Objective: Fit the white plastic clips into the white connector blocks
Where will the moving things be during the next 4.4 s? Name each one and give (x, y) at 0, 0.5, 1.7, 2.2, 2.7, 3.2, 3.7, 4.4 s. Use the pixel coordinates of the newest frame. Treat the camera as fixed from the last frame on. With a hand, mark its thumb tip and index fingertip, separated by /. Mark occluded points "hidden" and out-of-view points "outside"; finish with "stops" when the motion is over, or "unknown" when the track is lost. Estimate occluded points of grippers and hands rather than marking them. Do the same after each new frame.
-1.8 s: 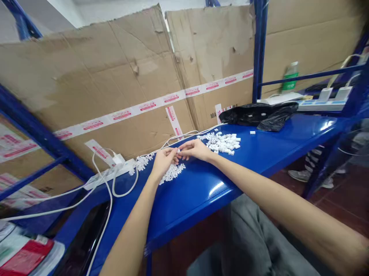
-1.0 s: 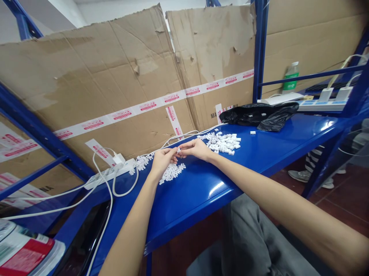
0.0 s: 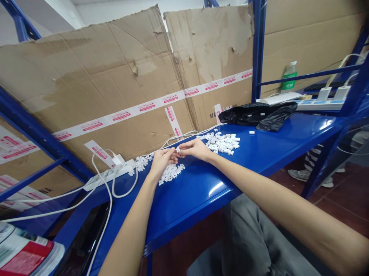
left hand: (180, 147)/(179, 153) (181, 150)/(180, 150) (183, 150)/(178, 154) (146, 154)/(145, 157) (159, 151)/(158, 153) (182, 160)/(178, 159) (182, 159)/(178, 166) (182, 152)/(179, 161)
right hand: (179, 155)/(176, 150) (178, 154)/(176, 151) (177, 152)/(172, 151) (189, 147)/(185, 150) (193, 149)/(193, 150) (193, 149)/(193, 149) (185, 152)/(185, 151) (185, 152)/(184, 154)

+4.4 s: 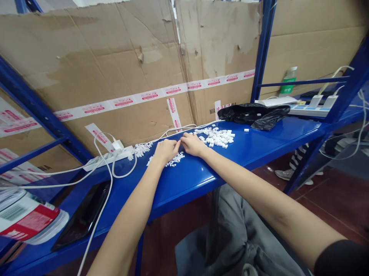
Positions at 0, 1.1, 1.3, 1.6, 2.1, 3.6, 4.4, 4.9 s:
left hand: (180, 142)/(176, 150) (178, 137)/(176, 143) (180, 137)/(177, 143) (180, 137)/(176, 143) (180, 137)/(178, 144) (184, 138)/(180, 147) (183, 137)/(180, 139) (177, 136)/(181, 135)

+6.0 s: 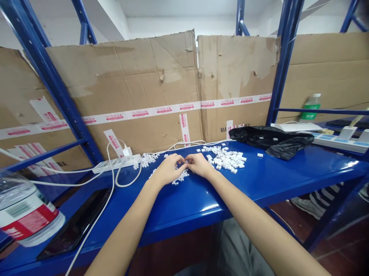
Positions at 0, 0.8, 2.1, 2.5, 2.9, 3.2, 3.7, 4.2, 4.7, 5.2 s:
left hand: (186, 165)/(185, 166) (186, 169)/(185, 170) (180, 159)/(184, 158) (180, 160)/(184, 158) (179, 161)/(184, 159) (179, 161)/(184, 159) (178, 161)/(184, 160) (179, 160)/(184, 159) (179, 160)/(184, 159) (183, 158)/(181, 156)
right hand: (186, 165)/(184, 166) (188, 163)/(185, 162) (179, 165)/(184, 164) (178, 164)/(186, 165) (177, 165)/(185, 165) (177, 165)/(186, 165) (177, 164)/(186, 165) (176, 165)/(186, 165) (179, 162)/(186, 163) (180, 161)/(183, 160)

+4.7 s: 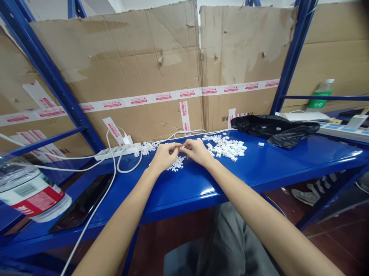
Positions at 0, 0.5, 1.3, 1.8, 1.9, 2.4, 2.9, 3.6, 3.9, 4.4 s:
right hand: (179, 150)/(185, 151) (180, 149)/(182, 147) (181, 148)/(182, 149) (181, 150)/(181, 150) (181, 149)/(181, 150) (179, 150)/(181, 150) (181, 150)/(181, 149) (181, 150)/(179, 150) (182, 149)/(178, 148) (184, 147)/(177, 145)

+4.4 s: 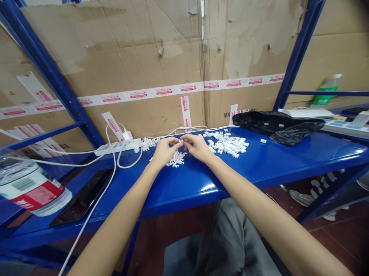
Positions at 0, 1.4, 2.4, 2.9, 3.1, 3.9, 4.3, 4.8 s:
right hand: (185, 143)/(178, 141) (188, 151)/(184, 153) (184, 146)/(184, 146) (183, 146)/(183, 145) (184, 146)/(184, 145) (184, 148)/(185, 146) (183, 148)/(185, 146) (182, 145)/(184, 145)

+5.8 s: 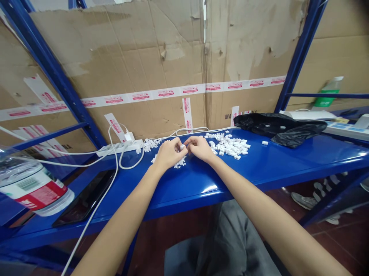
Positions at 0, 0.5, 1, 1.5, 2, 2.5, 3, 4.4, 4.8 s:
left hand: (184, 149)/(181, 151) (181, 149)/(178, 150) (166, 140)/(164, 142) (153, 143)/(152, 144) (165, 140)/(165, 145) (187, 156)/(182, 153) (186, 154)/(183, 156) (181, 144)/(180, 148) (179, 143)/(180, 147)
right hand: (191, 149)/(184, 146) (193, 147)/(186, 149) (200, 144)/(195, 143) (200, 146)/(201, 143) (201, 144)/(201, 142) (200, 143)/(204, 141) (197, 145)/(201, 143) (182, 149)/(183, 149) (182, 150)/(180, 146)

